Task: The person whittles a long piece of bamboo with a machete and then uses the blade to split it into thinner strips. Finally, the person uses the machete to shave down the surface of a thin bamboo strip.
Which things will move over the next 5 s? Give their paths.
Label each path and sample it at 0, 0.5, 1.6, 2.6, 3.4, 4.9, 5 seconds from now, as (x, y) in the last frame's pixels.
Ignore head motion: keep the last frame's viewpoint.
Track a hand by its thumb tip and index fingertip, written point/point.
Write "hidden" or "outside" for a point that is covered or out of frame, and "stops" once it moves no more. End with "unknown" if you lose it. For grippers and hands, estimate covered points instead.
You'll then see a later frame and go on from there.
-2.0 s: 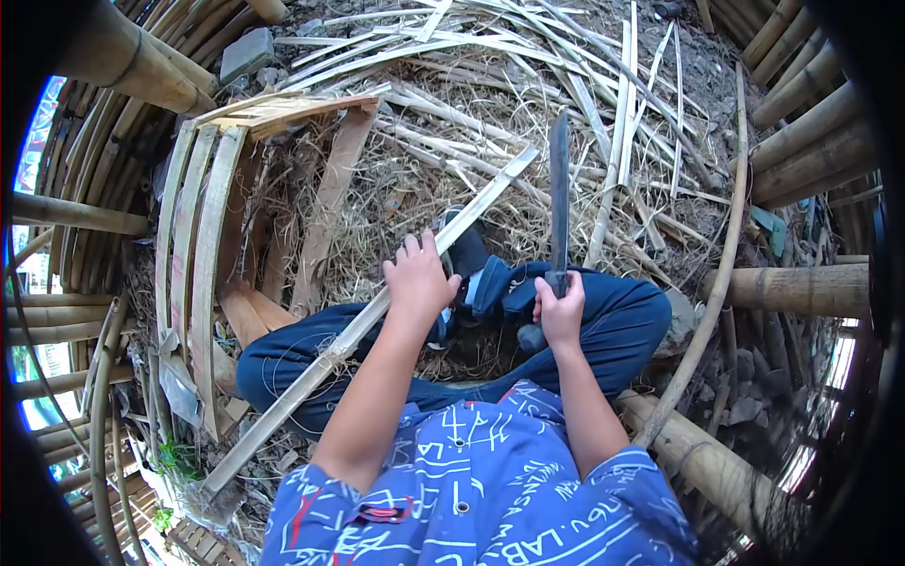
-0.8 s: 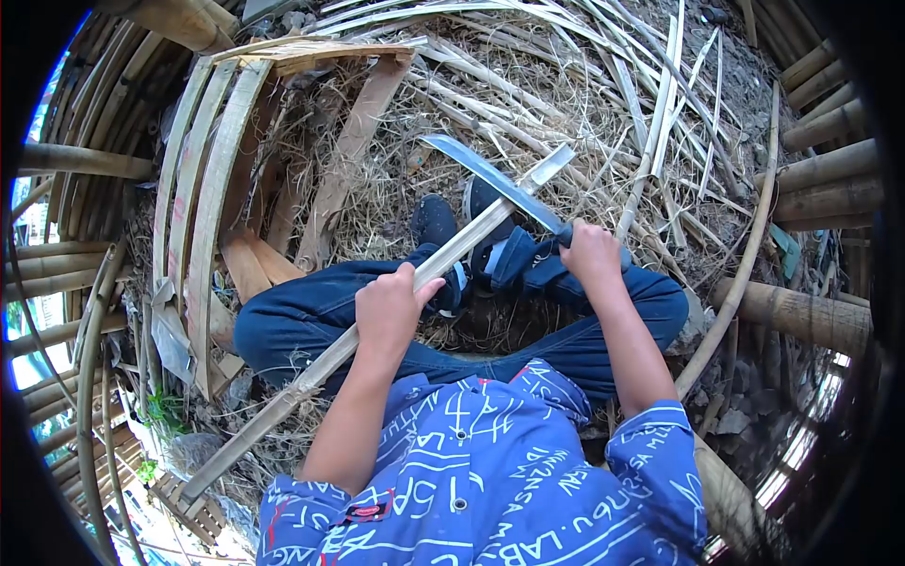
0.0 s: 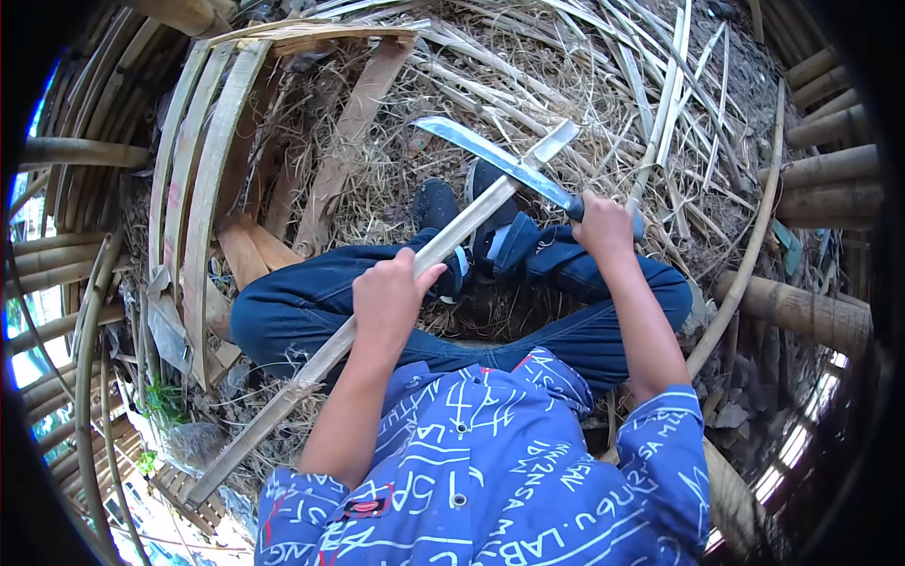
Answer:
machete: (518, 170) (518, 168) (537, 161) (555, 123) (626, 112) (650, 120) (660, 121)
long split bamboo strip: (393, 289) (393, 286) (388, 273) (388, 260) (392, 281) (450, 287) (463, 288)
left hand: (442, 263)/(404, 270) (438, 268)/(401, 274) (429, 257)/(389, 266) (430, 246)/(387, 261) (430, 273)/(390, 282) (318, 442)/(293, 409) (332, 432)/(309, 404)
right hand: (578, 215)/(586, 204) (585, 218)/(594, 205) (610, 225)/(620, 211) (556, 217)/(560, 219) (653, 196)/(662, 193) (573, 167)/(585, 175) (587, 157)/(599, 163)

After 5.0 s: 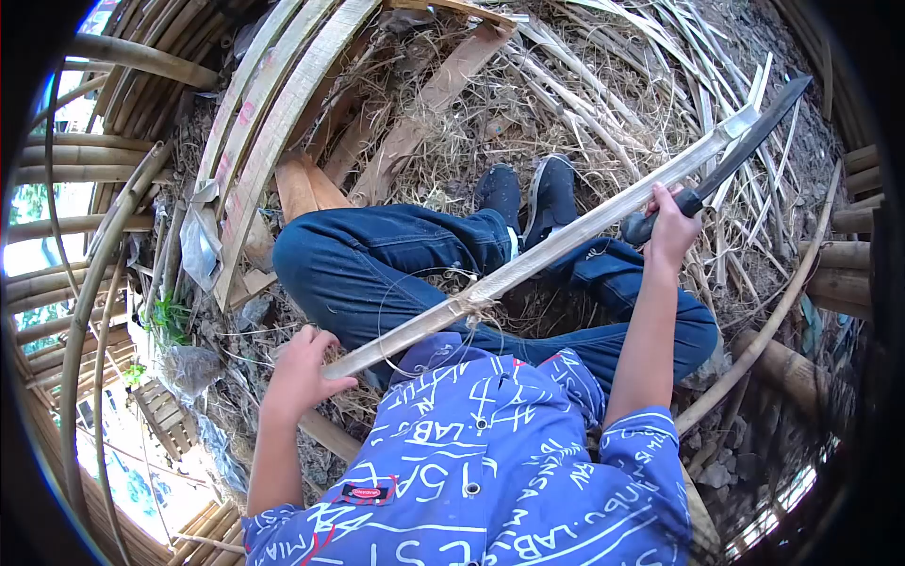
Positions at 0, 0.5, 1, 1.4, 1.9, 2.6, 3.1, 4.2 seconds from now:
machete: (728, 163) (753, 155) (636, 176) (659, 179) (642, 183) (739, 185) (684, 181) (728, 199)
long split bamboo strip: (523, 266) (538, 240) (568, 200) (565, 203) (576, 216) (587, 165) (596, 171) (627, 188)
left hand: (347, 381)/(331, 348) (395, 359)/(368, 346) (458, 318)/(438, 295) (435, 330)/(405, 316) (452, 321)/(426, 311) (466, 282)/(437, 268) (474, 288)/(447, 274) (485, 287)/(471, 277)
right hand: (658, 178)/(667, 187) (699, 178)/(698, 185) (587, 282)/(593, 287) (593, 227)/(599, 226) (564, 249)/(579, 254) (662, 218)/(668, 222) (624, 196)/(632, 199) (689, 228)/(702, 226)

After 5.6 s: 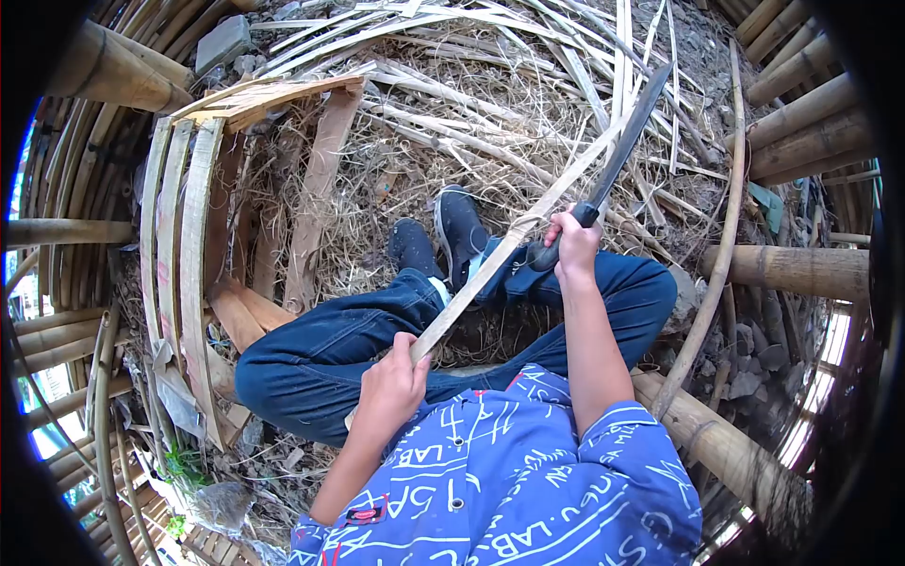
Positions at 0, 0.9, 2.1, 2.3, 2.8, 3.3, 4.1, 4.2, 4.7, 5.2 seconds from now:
machete: (611, 170) (591, 163) (583, 188) (545, 193) (521, 208) (537, 188) (580, 160) (588, 149) (703, 160) (748, 245)
long split bamboo strip: (515, 233) (514, 246) (500, 247) (499, 242) (497, 264) (494, 272) (467, 283) (456, 272) (478, 230) (537, 197)
left hand: (427, 354)/(412, 342) (430, 355)/(420, 350) (391, 362)/(379, 372) (395, 355)/(383, 367) (379, 374)/(375, 396) (363, 394)/(360, 413) (319, 428)/(316, 443) (326, 436)/(312, 434) (269, 377)/(258, 367) (256, 213)/(248, 168)
right hand: (555, 210)/(563, 209) (549, 204)/(556, 207) (621, 241)/(623, 229) (596, 255)/(597, 245) (578, 252)/(581, 242) (593, 229)/(594, 220) (616, 203)/(619, 199) (617, 204)/(620, 201) (668, 182)/(662, 185) (710, 211)/(717, 223)

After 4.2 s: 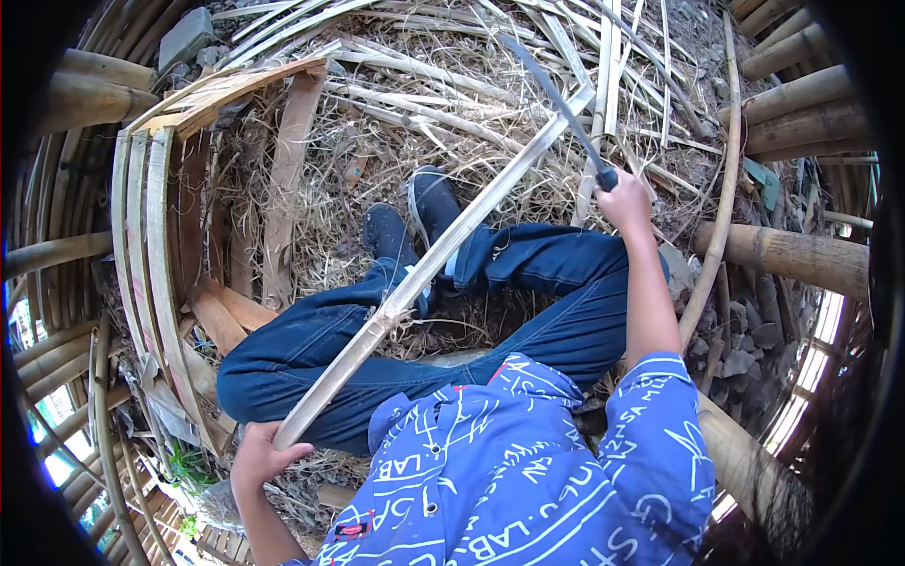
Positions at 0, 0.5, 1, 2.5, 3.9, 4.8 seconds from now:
machete: (573, 123) (701, 140) (748, 234) (749, 327) (549, 200) (608, 194)
long split bamboo strip: (431, 263) (450, 220) (511, 189) (687, 205) (475, 177) (416, 200)
left hand: (310, 443)/(296, 441) (245, 393)/(234, 382) (209, 228)/(193, 184) (664, 210)/(642, 210) (501, 129)/(501, 126) (393, 336)/(393, 336)
right hand: (605, 183)/(609, 179) (663, 163)/(655, 164) (708, 195)/(715, 208) (750, 274)/(739, 267) (472, 276)/(493, 270) (538, 238)/(554, 232)

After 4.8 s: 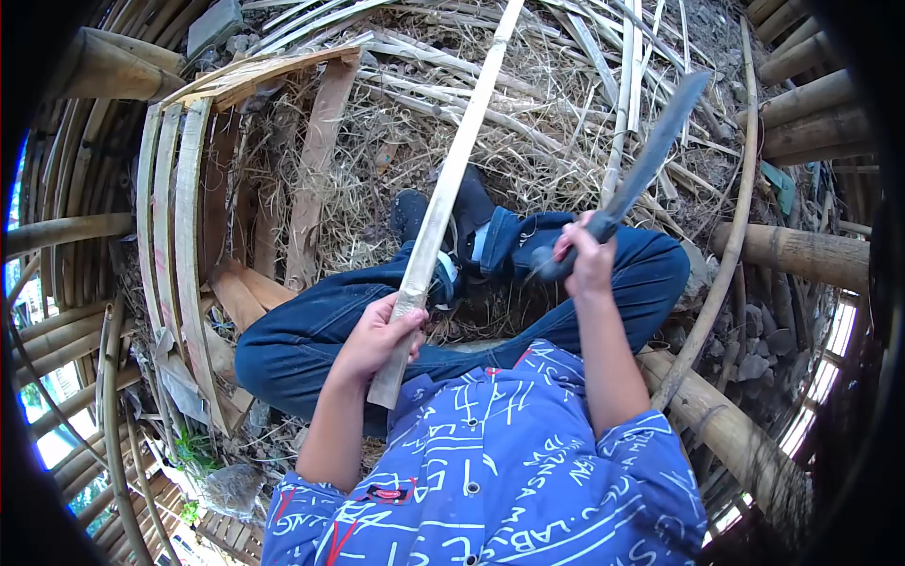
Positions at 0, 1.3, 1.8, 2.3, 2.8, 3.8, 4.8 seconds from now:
machete: (633, 181) (373, 274) (386, 241) (460, 136) (371, 276) (383, 296) (467, 115)
long split bamboo strip: (452, 177) (445, 203) (438, 209) (441, 212) (442, 218) (437, 224) (440, 232)
left hand: (424, 309)/(423, 310) (423, 354)/(417, 332) (409, 370)/(406, 338) (393, 412)/(393, 380) (413, 374)/(416, 360) (409, 371)/(411, 360) (398, 421)/(400, 402)
right hand: (567, 221)/(582, 216) (469, 319)/(472, 307) (482, 278)/(484, 265) (519, 187)/(523, 176) (469, 318)/(478, 301) (484, 301)/(490, 286) (525, 166)/(528, 157)

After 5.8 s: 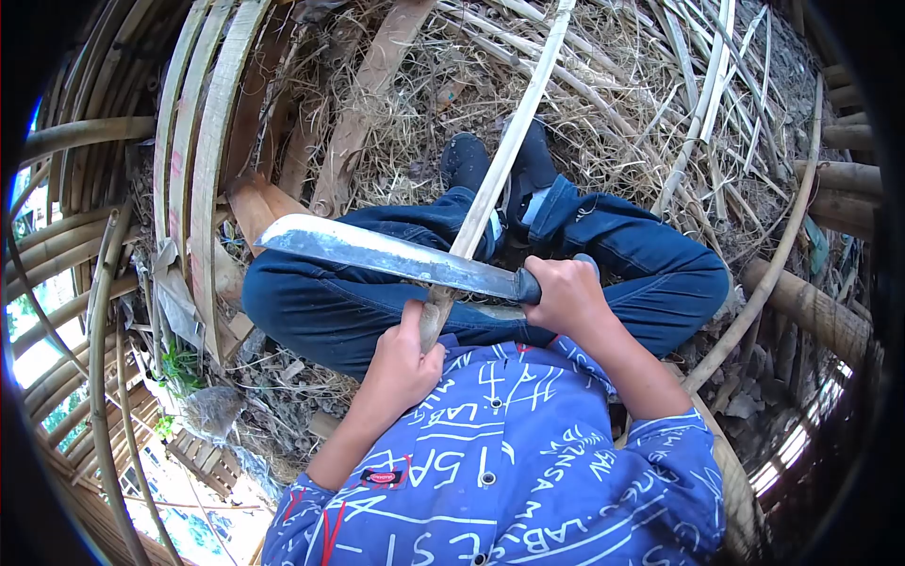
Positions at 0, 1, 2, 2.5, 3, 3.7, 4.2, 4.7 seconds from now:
machete: (424, 263) (440, 253) (471, 216) (471, 226) (472, 230) (440, 220) (408, 282) (492, 155)
long split bamboo strip: (495, 181) (487, 180) (476, 180) (474, 183) (481, 183) (460, 186) (465, 192) (468, 184)
left hand: (436, 338)/(425, 308) (416, 347)/(409, 321) (398, 358)/(391, 331) (395, 361)/(385, 336) (391, 359)/(385, 336) (410, 344)/(391, 334) (419, 335)/(401, 322) (411, 341)/(395, 334)
right hand: (525, 293)/(536, 275) (542, 277)/(549, 259) (570, 248)/(577, 234) (568, 250)/(574, 237) (572, 251)/(577, 238) (542, 284)/(546, 267) (498, 300)/(505, 282) (569, 208)/(582, 198)

